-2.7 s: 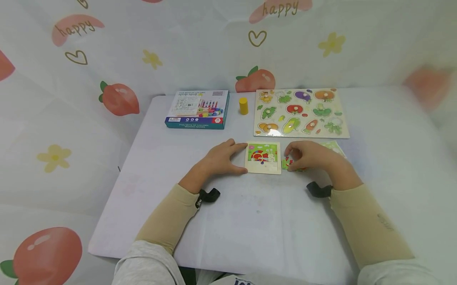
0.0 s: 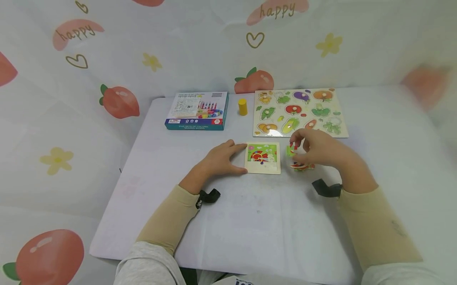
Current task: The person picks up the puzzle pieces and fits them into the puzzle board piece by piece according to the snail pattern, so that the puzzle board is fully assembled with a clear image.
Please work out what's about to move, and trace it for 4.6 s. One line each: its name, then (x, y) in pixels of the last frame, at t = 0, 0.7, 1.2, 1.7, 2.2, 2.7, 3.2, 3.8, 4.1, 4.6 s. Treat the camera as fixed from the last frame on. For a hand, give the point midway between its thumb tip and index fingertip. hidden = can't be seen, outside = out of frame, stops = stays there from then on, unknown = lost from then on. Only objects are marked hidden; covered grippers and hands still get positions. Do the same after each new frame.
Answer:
green corner puzzle piece with red shell edge: (292, 150) (301, 140) (292, 135) (263, 142) (253, 153) (253, 158) (253, 163) stops
right hand: (292, 153) (300, 142) (291, 138) (260, 143) (249, 151) (250, 158) (250, 165) (250, 169) (250, 166) (252, 157)

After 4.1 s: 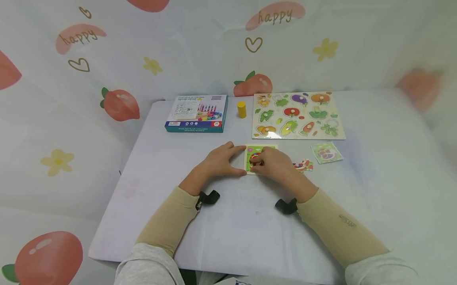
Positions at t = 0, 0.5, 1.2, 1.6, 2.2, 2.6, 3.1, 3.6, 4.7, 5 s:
puzzle piece with red and purple shell: (298, 166) (298, 166) (298, 166) (298, 166) (298, 166) (297, 167) (296, 167) (295, 166) (299, 145) (295, 139)
right hand: (249, 168) (251, 158) (270, 148) (284, 146) (297, 161) (300, 168) (300, 172) (298, 170) (304, 148) (300, 143)

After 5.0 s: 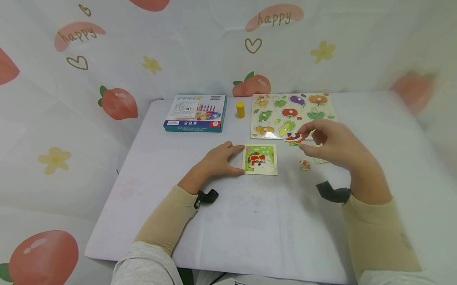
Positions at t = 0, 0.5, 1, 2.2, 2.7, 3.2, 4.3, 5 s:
puzzle piece with red and purple shell: (293, 139) (276, 142) (264, 150) (260, 164) stops
right hand: (299, 142) (280, 144) (267, 152) (261, 168) (262, 170) (262, 174) (280, 152) (302, 152)

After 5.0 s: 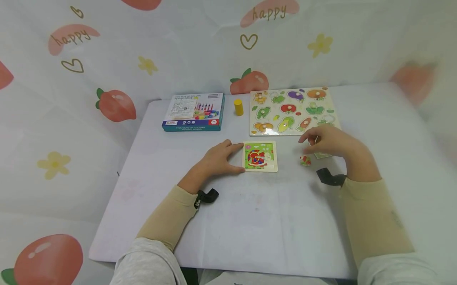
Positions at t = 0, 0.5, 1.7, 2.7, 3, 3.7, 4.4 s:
small puzzle piece with red and cream pattern: (305, 160) (305, 160) (306, 145) (293, 142) (283, 150) (271, 163) (270, 162)
right hand: (301, 149) (306, 159) (309, 148) (296, 146) (285, 154) (273, 167) (269, 165)

